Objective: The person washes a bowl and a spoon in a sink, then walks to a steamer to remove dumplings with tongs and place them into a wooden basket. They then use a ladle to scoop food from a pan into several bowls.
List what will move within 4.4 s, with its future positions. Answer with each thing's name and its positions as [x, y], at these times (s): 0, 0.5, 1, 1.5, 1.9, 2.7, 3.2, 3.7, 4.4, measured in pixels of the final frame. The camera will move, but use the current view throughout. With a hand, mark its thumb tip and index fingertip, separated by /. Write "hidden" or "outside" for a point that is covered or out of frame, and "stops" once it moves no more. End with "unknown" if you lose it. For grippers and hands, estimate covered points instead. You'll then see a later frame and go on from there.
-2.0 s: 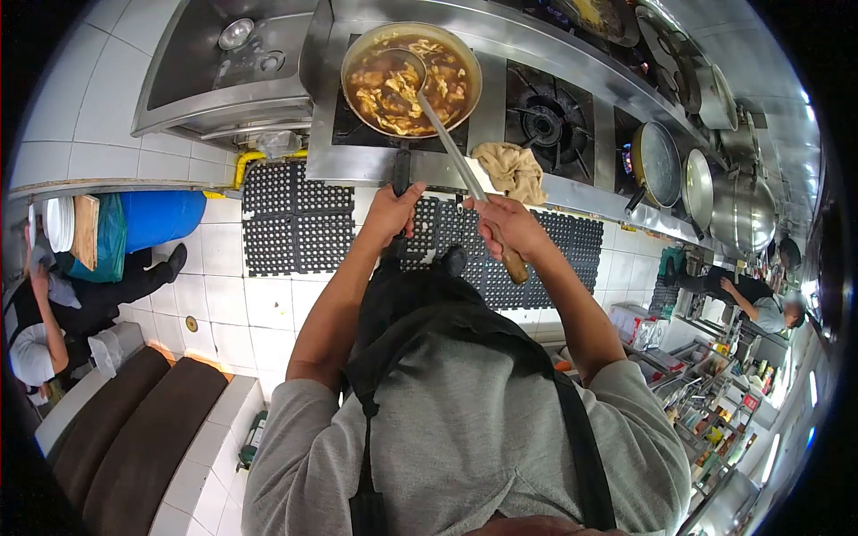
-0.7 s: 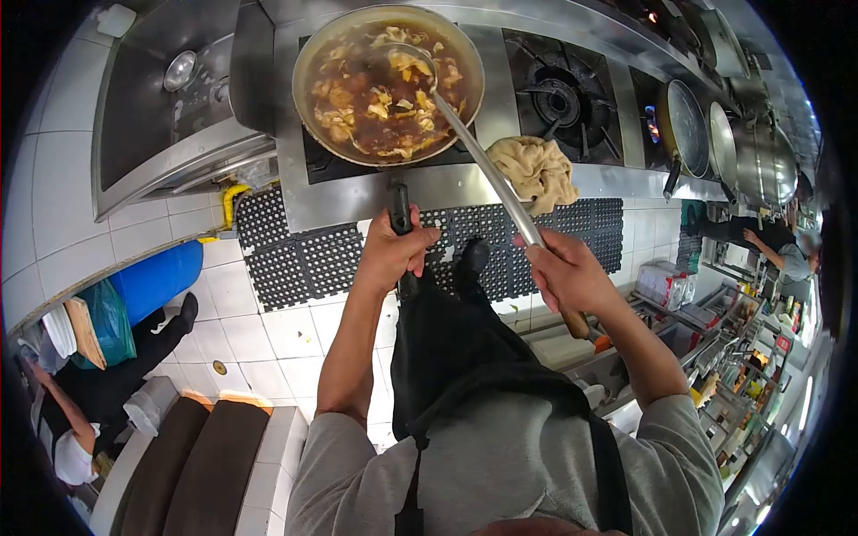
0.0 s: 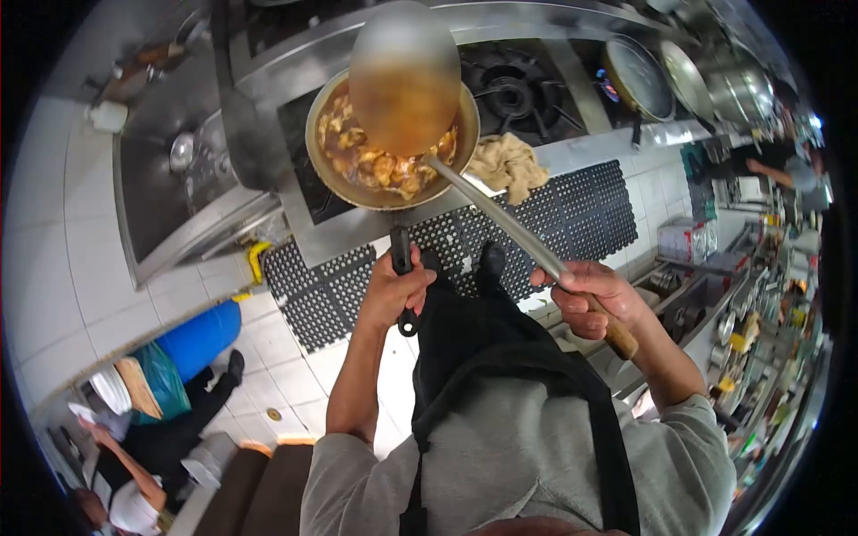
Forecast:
frying pan with black handle: [393, 137] [620, 167] [716, 310] [722, 370] [722, 404] [715, 415] [727, 402] [732, 396] [740, 385]
long metal ladle with wooden handle: [501, 218] [678, 292] [704, 426] [697, 448] [690, 449] [710, 446] [735, 428] [740, 438] [704, 433]
left hand: [434, 275]/[417, 262] [569, 317]/[563, 296] [655, 365]/[659, 353] [677, 384]/[682, 376] [697, 393]/[700, 387] [702, 399]/[705, 394] [722, 377]/[723, 374] [727, 371]/[727, 370] [735, 363]/[736, 361]
right hand: [567, 271]/[538, 280] [672, 365]/[673, 340] [700, 436]/[690, 436] [683, 471]/[678, 460] [674, 465]/[672, 464] [703, 469]/[700, 457] [730, 448]/[733, 433] [733, 454]/[742, 440] [703, 428]/[698, 424]

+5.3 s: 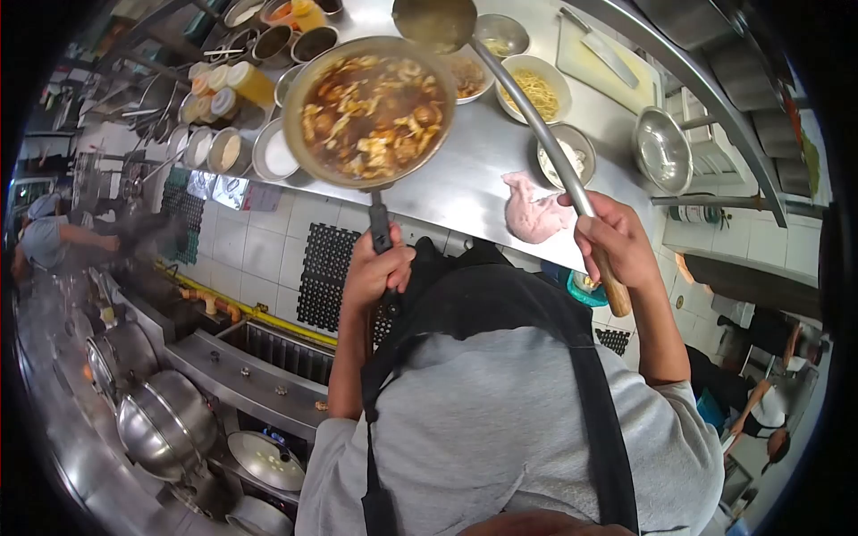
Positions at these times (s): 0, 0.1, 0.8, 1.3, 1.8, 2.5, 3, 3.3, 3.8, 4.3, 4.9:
frying pan with black handle: [370, 115] [380, 112] [421, 103] [437, 93] [463, 85] [438, 81] [434, 86] [427, 95] [415, 110] [401, 119] [427, 99]
long metal ladle with wooden handle: [535, 123] [524, 135] [537, 195] [569, 170] [646, 152] [608, 160] [614, 166] [594, 146] [512, 157] [521, 180] [571, 158]
left hand: [408, 250]/[397, 238] [417, 247]/[404, 235] [445, 239]/[433, 225] [459, 231]/[448, 220] [479, 217]/[471, 203] [451, 220]/[443, 206] [448, 225]/[439, 210] [452, 231]/[441, 216] [449, 247]/[435, 236] [441, 254]/[427, 245] [454, 239]/[443, 227]
right hand: [583, 219]/[561, 204] [575, 233]/[558, 214] [616, 246]/[583, 263] [649, 222]/[608, 234] [698, 206]/[665, 202] [608, 214]/[603, 209] [620, 233]/[610, 225] [629, 238]/[609, 223] [567, 220]/[549, 221] [604, 216]/[570, 237] [645, 211]/[603, 219]

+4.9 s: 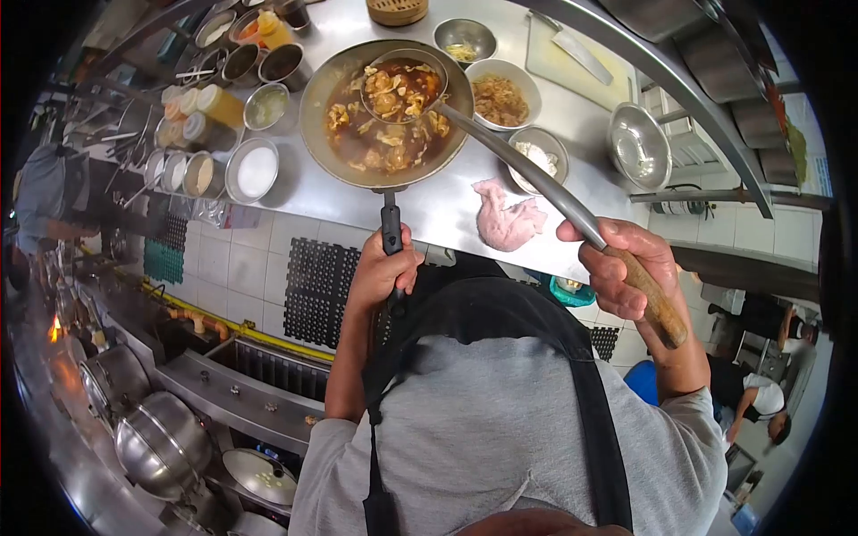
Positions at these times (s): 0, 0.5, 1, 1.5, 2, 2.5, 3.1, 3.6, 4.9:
frying pan with black handle: [386, 117] [401, 101] [377, 105] [373, 109] [362, 115] [338, 126] [336, 122] [321, 116] [347, 102]
long metal ladle with wooden handle: [528, 170] [606, 162] [576, 162] [572, 152] [490, 185] [448, 204] [452, 175] [503, 105] [449, 140]
left hand: [420, 256]/[409, 244] [424, 239]/[417, 223] [401, 240]/[392, 226] [402, 241]/[392, 228] [402, 250]/[393, 237] [395, 255]/[382, 245] [392, 246]/[379, 239] [378, 230]/[369, 221] [392, 226]/[385, 214]
right hand: [610, 221]/[565, 233] [653, 211]/[619, 208] [579, 229]/[573, 218] [605, 237]/[579, 224] [545, 251]/[523, 249] [532, 233]/[498, 256] [537, 189]/[493, 220] [580, 126]/[528, 142] [491, 201]/[480, 197]

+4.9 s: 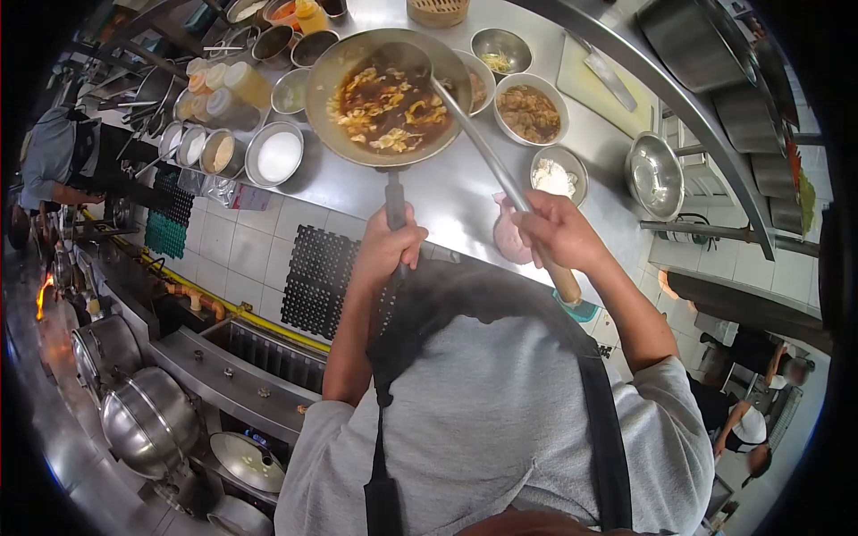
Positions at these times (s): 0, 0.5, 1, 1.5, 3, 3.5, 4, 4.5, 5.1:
frying pan with black handle: [387, 100] [391, 109] [383, 103] [347, 114] [459, 88] [469, 84] [407, 71] [368, 87] [502, 94]
long metal ladle with wooden handle: [487, 154] [499, 173] [519, 157] [543, 142] [562, 188] [635, 192] [605, 194] [588, 189] [600, 185]
left hand: [419, 231]/[413, 218] [421, 234]/[411, 222] [414, 231]/[404, 221] [383, 228]/[374, 219] [461, 217]/[454, 205] [469, 207]/[459, 195] [402, 198]/[397, 187] [370, 214]/[361, 204] [486, 222]/[477, 208]
right hand: [521, 219]/[509, 213] [574, 202]/[534, 220] [592, 197]/[543, 203] [577, 176]/[549, 180] [609, 218]/[570, 220] [666, 235]/[641, 227] [609, 236]/[594, 233] [583, 246]/[573, 236] [603, 251]/[589, 240]

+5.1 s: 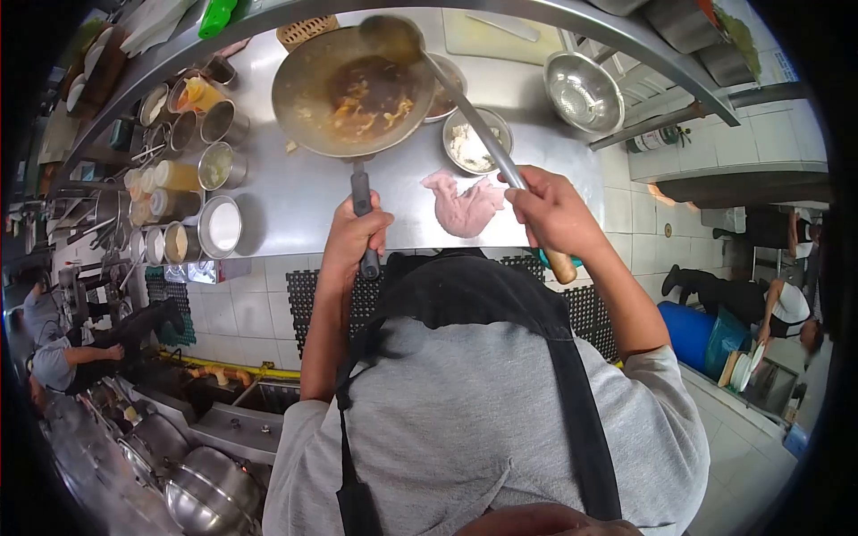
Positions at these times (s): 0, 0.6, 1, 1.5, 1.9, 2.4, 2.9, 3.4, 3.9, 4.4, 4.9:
frying pan with black handle: [353, 94] [382, 82] [334, 93] [290, 104] [320, 102] [329, 92] [307, 116] [253, 178] [231, 197] [251, 179] [280, 143]
long metal ladle with wooden handle: [481, 130] [484, 152] [526, 128] [504, 137] [516, 130] [452, 129] [409, 182] [398, 150] [408, 136] [395, 137] [401, 196]
left hand: [390, 216]/[378, 207] [415, 200]/[404, 190] [376, 201]/[364, 197] [335, 208]/[325, 202] [362, 208]/[349, 204] [381, 205]/[367, 199] [366, 225]/[354, 220] [321, 275]/[311, 269] [304, 283]/[295, 278] [322, 267]/[311, 266] [340, 246]/[329, 245]
right hand: [511, 195]/[498, 190] [549, 178]/[510, 189] [574, 158]/[539, 165] [525, 176]/[506, 180] [557, 171]/[523, 171] [490, 195]/[476, 188] [463, 188]/[435, 213] [453, 164]/[415, 186] [437, 173]/[428, 178] [428, 195]/[421, 192] [446, 203]/[421, 222]

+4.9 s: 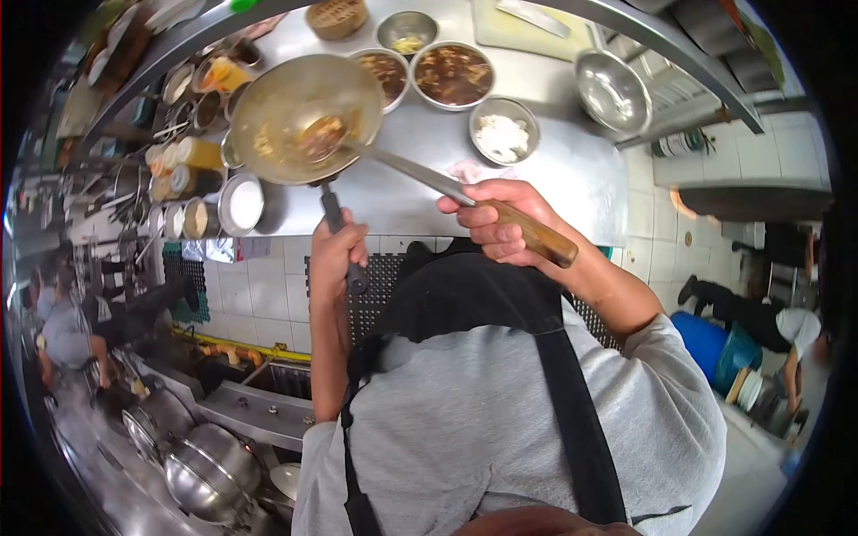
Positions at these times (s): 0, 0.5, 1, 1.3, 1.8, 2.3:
frying pan with black handle: [307, 121] [264, 168] [281, 175] [354, 193] [459, 470] [614, 525]
long metal ladle with wooden handle: [429, 177] [430, 122] [447, 131] [483, 185] [512, 419] [609, 503]
left hand: [363, 226]/[352, 224] [328, 263]/[319, 260] [355, 267]/[343, 266] [451, 281]/[435, 282] [560, 439]/[547, 443] [659, 474]/[651, 477]
right hand: [473, 187]/[447, 203] [472, 149]/[449, 166] [489, 161]/[466, 170] [552, 214]/[524, 229] [580, 381]/[567, 388] [636, 480]/[634, 475]

